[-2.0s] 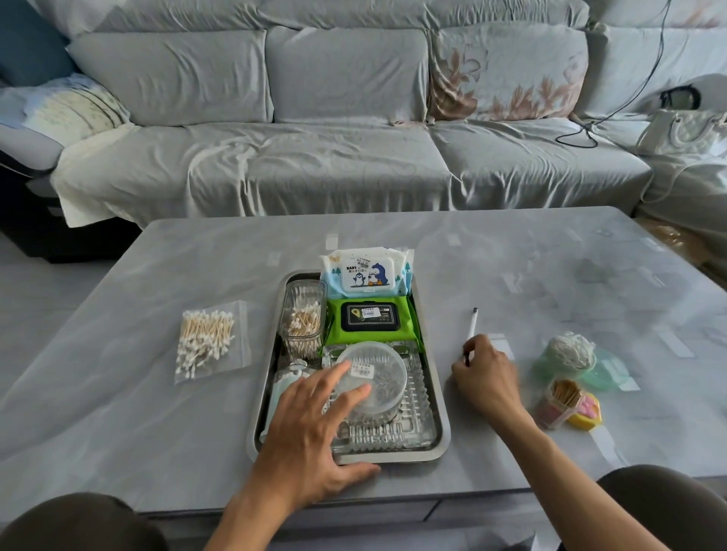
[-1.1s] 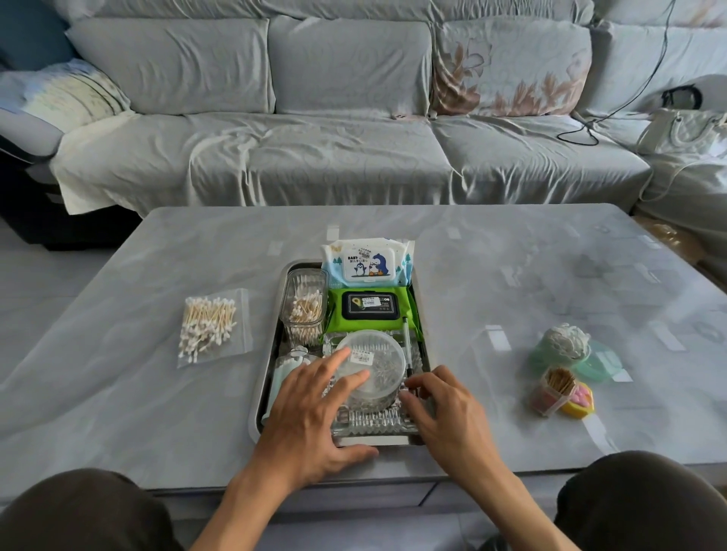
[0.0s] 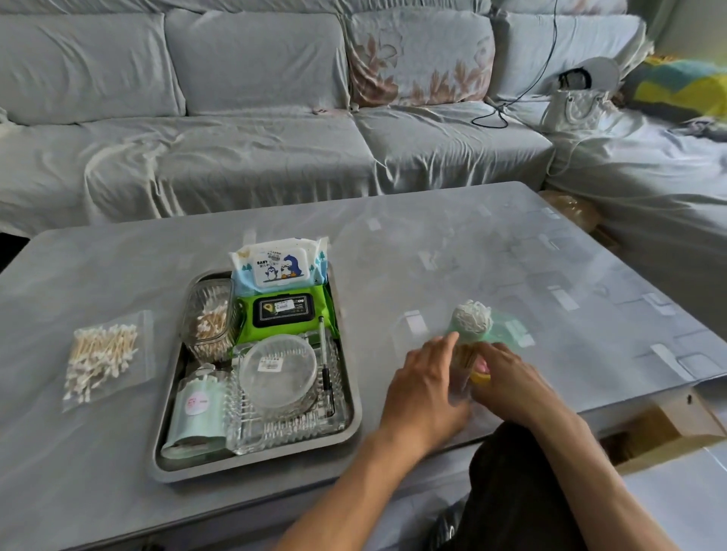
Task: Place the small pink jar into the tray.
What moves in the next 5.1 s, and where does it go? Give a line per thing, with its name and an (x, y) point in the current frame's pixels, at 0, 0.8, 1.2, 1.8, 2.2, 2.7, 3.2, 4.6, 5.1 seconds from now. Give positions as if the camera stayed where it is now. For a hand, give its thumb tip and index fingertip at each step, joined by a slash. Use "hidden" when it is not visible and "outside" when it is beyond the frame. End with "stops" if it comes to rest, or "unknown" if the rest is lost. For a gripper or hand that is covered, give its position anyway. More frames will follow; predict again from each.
small pink toothpick jar: (461, 369) (280, 409) (216, 409) (214, 423) (226, 421) (198, 438) (201, 421) (164, 422) (179, 420)
yellow and pink jar lid: (482, 368) (328, 375) (229, 386) (230, 399) (220, 371) (199, 388) hidden (194, 402) (209, 398)
left hand: (471, 393)/(456, 334) (292, 434)/(281, 384) (240, 424)/(240, 382) (240, 430)/(241, 390) (219, 392)/(228, 353) (209, 407)/(209, 361) (232, 415)/(220, 404) (180, 407)/(171, 397) (191, 412)/(179, 401)
right hand: (470, 380)/(467, 359) (326, 403)/(323, 365) (237, 412)/(239, 375) (227, 419)/(239, 397) (194, 464)/(213, 353) (181, 436)/(188, 380) (206, 365)/(224, 390) (181, 360)/(202, 382) (199, 361)/(219, 385)

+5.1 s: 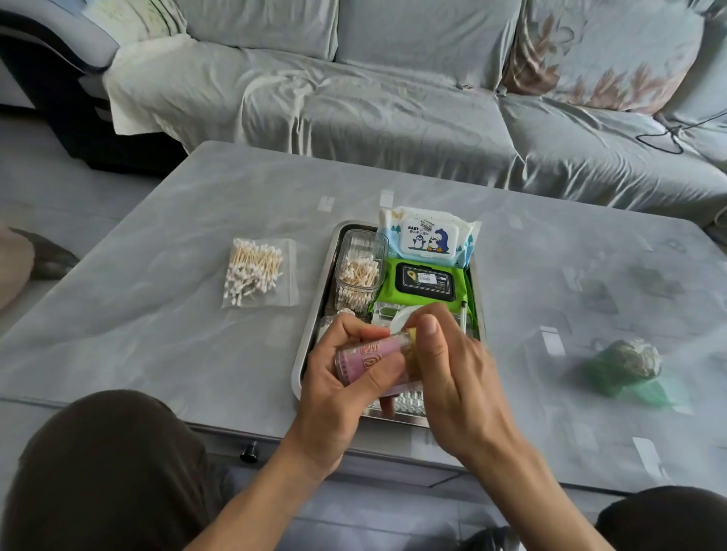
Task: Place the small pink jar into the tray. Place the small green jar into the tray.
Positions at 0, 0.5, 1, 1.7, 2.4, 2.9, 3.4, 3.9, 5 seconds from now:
small pink toothpick jar: (375, 362) (363, 363) (362, 335) (363, 187) (365, 238) stops
yellow and pink jar lid: (413, 353) (394, 338) (373, 300) (353, 171) (366, 222) stops
small green jar of floss picks: (624, 366) (624, 366) (624, 366) (624, 366) (624, 366) (624, 366) (610, 361) (400, 308) (349, 341)
translucent green jar lid: (666, 391) (666, 391) (666, 391) (666, 391) (666, 391) (645, 381) (627, 372) (517, 348) (381, 318)
left hand: (399, 361)/(384, 345) (398, 345)/(382, 339) (356, 317)/(360, 285) (361, 196)/(358, 168) (375, 215)/(371, 189) (589, 359)/(608, 307) (625, 388)/(620, 340) (416, 348)/(397, 279) (379, 362)/(368, 294)
right hand: (429, 316)/(412, 342) (403, 309)/(391, 332) (343, 362)/(373, 282) (415, 320)/(421, 285) (439, 322)/(447, 291) (667, 367)/(675, 327) (607, 382)/(626, 360) (519, 333)/(505, 331) (374, 345)/(379, 288)

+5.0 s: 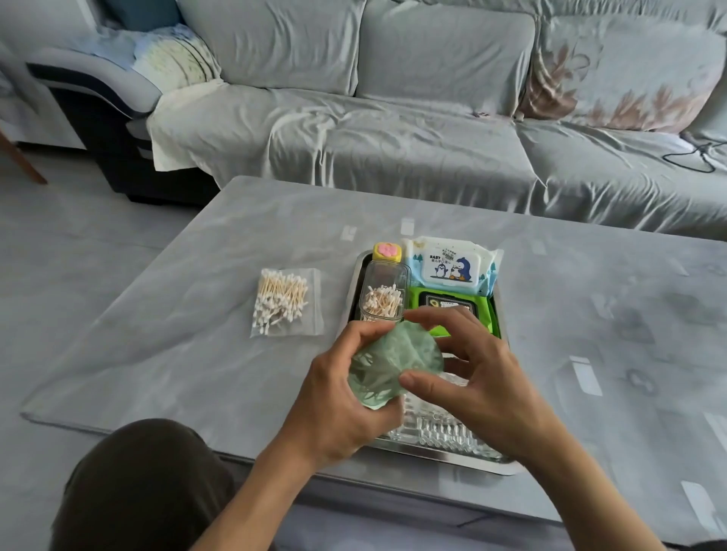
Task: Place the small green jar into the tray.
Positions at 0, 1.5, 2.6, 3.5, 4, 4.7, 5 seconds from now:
small green jar of floss picks: (375, 375) (364, 367) (382, 370) (396, 370) (418, 331) (435, 303) (441, 304)
translucent green jar lid: (407, 352) (408, 356) (409, 351) (396, 348) (440, 303) (436, 279) (445, 280)
left hand: (405, 396)/(394, 328) (388, 355)/(380, 341) (359, 326)/(384, 331) (393, 344)/(401, 335) (371, 324)/(395, 320) (362, 326)/(385, 328) (361, 329)/(383, 333)
right hand: (401, 381)/(405, 323) (391, 350)/(403, 328) (412, 323)/(372, 332) (404, 353)/(403, 346) (405, 338)/(444, 287) (431, 260)/(444, 281) (429, 284)/(451, 278)

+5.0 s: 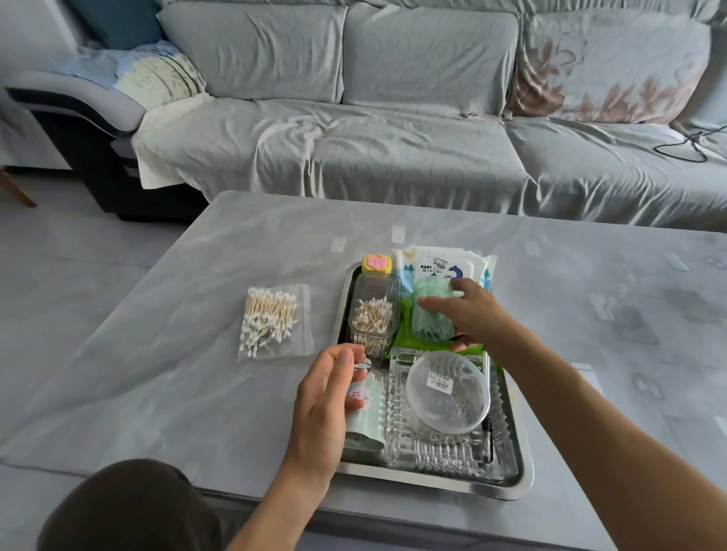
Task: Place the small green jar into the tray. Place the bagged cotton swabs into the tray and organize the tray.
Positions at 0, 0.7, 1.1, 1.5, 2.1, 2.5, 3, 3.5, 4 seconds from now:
small green jar of floss picks: (433, 317) (378, 286) (374, 290) (418, 314) (386, 398) stops
translucent green jar lid: (435, 292) (383, 259) (375, 266) (434, 287) (387, 362) stops
clear bag of cotton swabs: (273, 320) (273, 320) (273, 320) (273, 320) (273, 320) (273, 320) (273, 318) (345, 282) (383, 322)
left hand: (347, 353)/(371, 355) (353, 359)/(354, 343) (373, 357)/(354, 321) (358, 375)/(361, 348) (366, 425)/(372, 345) (374, 451)/(361, 339) (282, 333)/(260, 332) (348, 312)/(347, 277) (365, 319)/(360, 294)
right hand: (420, 297)/(443, 288) (372, 300)/(385, 243) (368, 310)/(382, 246) (417, 323)/(433, 278) (372, 372)/(403, 378) (401, 331)/(403, 348) (396, 329)/(395, 342) (374, 317)/(372, 310) (406, 338)/(403, 336)

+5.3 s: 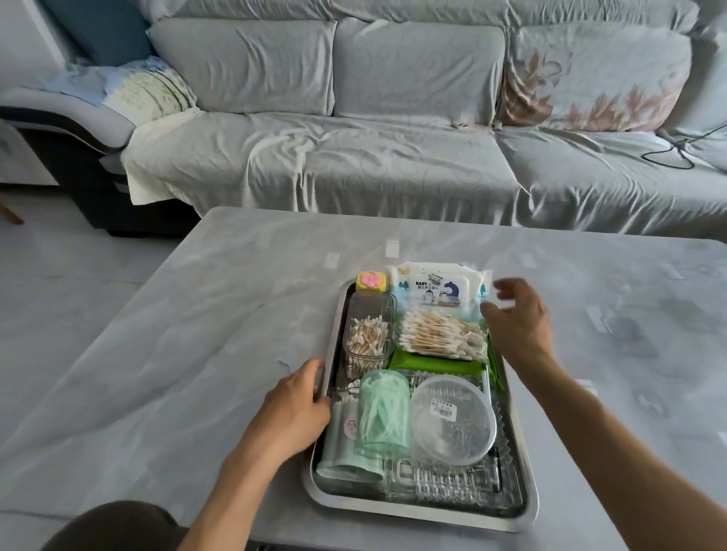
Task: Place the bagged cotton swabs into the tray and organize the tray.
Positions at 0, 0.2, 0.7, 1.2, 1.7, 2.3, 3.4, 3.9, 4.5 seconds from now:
black and white pen: (491, 418) (490, 420) (392, 418) (279, 413) (277, 358) (263, 288) (255, 271) (254, 259) (253, 256)
small pink toothpick jar: (370, 298) (371, 299) (291, 300) (197, 295) (175, 268) (181, 226) (182, 211) (186, 203) (189, 199)
yellow and pink jar lid: (371, 281) (371, 282) (291, 283) (195, 278) (170, 252) (178, 210) (179, 198) (183, 190) (187, 188)
small green jar of floss picks: (384, 424) (385, 423) (265, 425) (133, 412) (140, 366) (152, 290) (153, 269) (158, 252) (161, 249)
translucent green jar lid: (384, 387) (385, 387) (273, 389) (148, 377) (147, 334) (157, 267) (159, 248) (163, 234) (166, 230)
clear bag of cotton swabs: (443, 332) (443, 331) (362, 331) (267, 325) (250, 292) (242, 242) (238, 228) (237, 216) (237, 213)
rectangular metal tray: (418, 394) (418, 397) (307, 409) (178, 405) (176, 348) (178, 278) (177, 259) (180, 246) (185, 242)
left hand: (327, 393)/(332, 371) (328, 394)/(321, 401) (228, 397)/(235, 390) (92, 430)/(101, 422) (103, 397)/(118, 405) (160, 348)/(146, 329) (166, 320)/(115, 301) (174, 301)/(122, 285) (175, 295)/(127, 277)
right hand: (489, 312)/(496, 296) (498, 367)/(500, 379) (411, 391)/(409, 401) (308, 383)/(291, 382) (295, 365)/(287, 368) (252, 327)/(282, 306) (246, 333)/(261, 282) (248, 315)/(259, 272) (245, 310)/(251, 273)

